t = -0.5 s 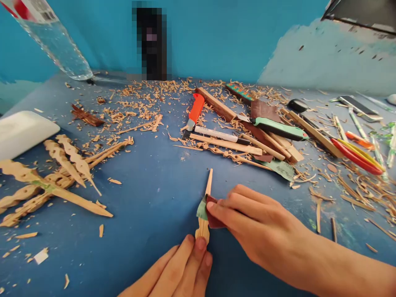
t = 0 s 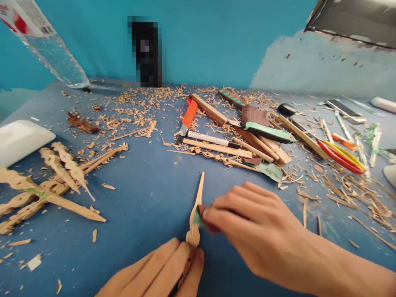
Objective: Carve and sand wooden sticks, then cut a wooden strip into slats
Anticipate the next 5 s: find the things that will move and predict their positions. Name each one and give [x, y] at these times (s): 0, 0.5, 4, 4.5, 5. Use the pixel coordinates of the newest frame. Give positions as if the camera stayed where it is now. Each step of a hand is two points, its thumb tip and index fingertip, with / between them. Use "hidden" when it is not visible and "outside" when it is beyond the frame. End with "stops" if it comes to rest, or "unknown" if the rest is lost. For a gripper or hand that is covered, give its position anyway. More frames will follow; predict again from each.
carved wooden stick: hidden [194, 218] hidden [188, 265] [197, 228]
folded brown sandpaper: [206, 218] [240, 203] [253, 185] [242, 181] [242, 181]
wooden-handled carving tool: [252, 148] [252, 148] [252, 148] [262, 145] [269, 132]
right hand: [222, 217]/[211, 222] [231, 211]/[233, 206] [298, 183]/[274, 193] [267, 134]/[268, 134] [285, 140]/[274, 139]

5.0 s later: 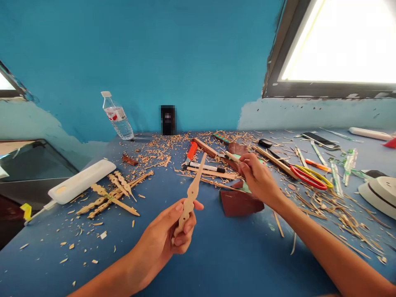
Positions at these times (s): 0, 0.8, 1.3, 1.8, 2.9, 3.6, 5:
carved wooden stick: [189, 203] [187, 203] [187, 203] [190, 201] [191, 205] [200, 211] [247, 113]
wooden-handled carving tool: [235, 159] [215, 196] [213, 199] [214, 198] [213, 203] [212, 216] [281, 130]
left hand: [185, 197]/[202, 209] [186, 208]/[195, 212] [186, 207]/[193, 210] [186, 204]/[197, 207] [192, 208]/[199, 207] [196, 219]/[196, 227] [258, 115]/[234, 139]
right hand: [243, 163]/[239, 163] [227, 202]/[218, 193] [225, 205]/[216, 199] [225, 201]/[215, 199] [215, 205]/[209, 214] [217, 221]/[211, 230] [287, 134]/[307, 165]

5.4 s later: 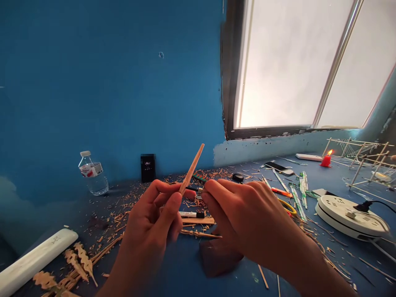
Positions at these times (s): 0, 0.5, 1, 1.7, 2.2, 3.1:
carved wooden stick: [184, 185] [174, 178] [180, 189] hidden hidden [184, 193]
wooden-handled carving tool: [202, 192] [183, 187] [188, 192] [187, 184] [206, 180] [201, 192]
left hand: [186, 191]/[180, 197] [177, 188]/[171, 198] [191, 199]/[171, 188] unknown
right hand: [204, 194]/[218, 210] [184, 190]/[191, 201] [182, 196]/[179, 208] [191, 181]/[193, 188] [205, 184]/[205, 189] [203, 192]/[215, 205]

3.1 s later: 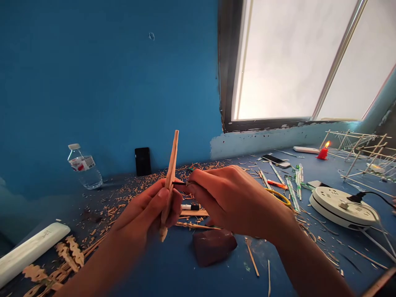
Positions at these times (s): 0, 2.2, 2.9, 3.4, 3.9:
carved wooden stick: [169, 186] [131, 179] [152, 187] [152, 185] [150, 183]
wooden-handled carving tool: [189, 185] [187, 182] [185, 189] [183, 188] [180, 185]
left hand: [176, 184]/[174, 205] [146, 191]/[146, 181] [151, 193]/[157, 172] [148, 194]/[157, 175] [147, 192]/[155, 174]
right hand: [191, 185]/[204, 198] [188, 187]/[186, 188] [187, 193]/[184, 190] [185, 193]/[188, 196] [181, 189]/[190, 200]

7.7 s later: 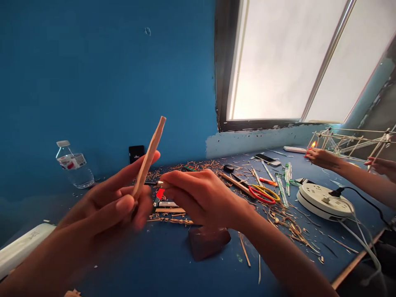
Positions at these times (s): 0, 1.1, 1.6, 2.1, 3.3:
carved wooden stick: [141, 180] [164, 177] [157, 178] [137, 170] hidden
wooden-handled carving tool: [162, 184] [178, 177] [176, 178] [207, 148] hidden
left hand: [138, 191]/[146, 160] [168, 180]/[168, 184] [167, 181]/[162, 191] [129, 179]/[128, 176] unknown
right hand: [166, 192]/[161, 195] [176, 183]/[181, 187] [171, 184]/[179, 189] [199, 152]/[201, 161] [206, 248]/[204, 230]

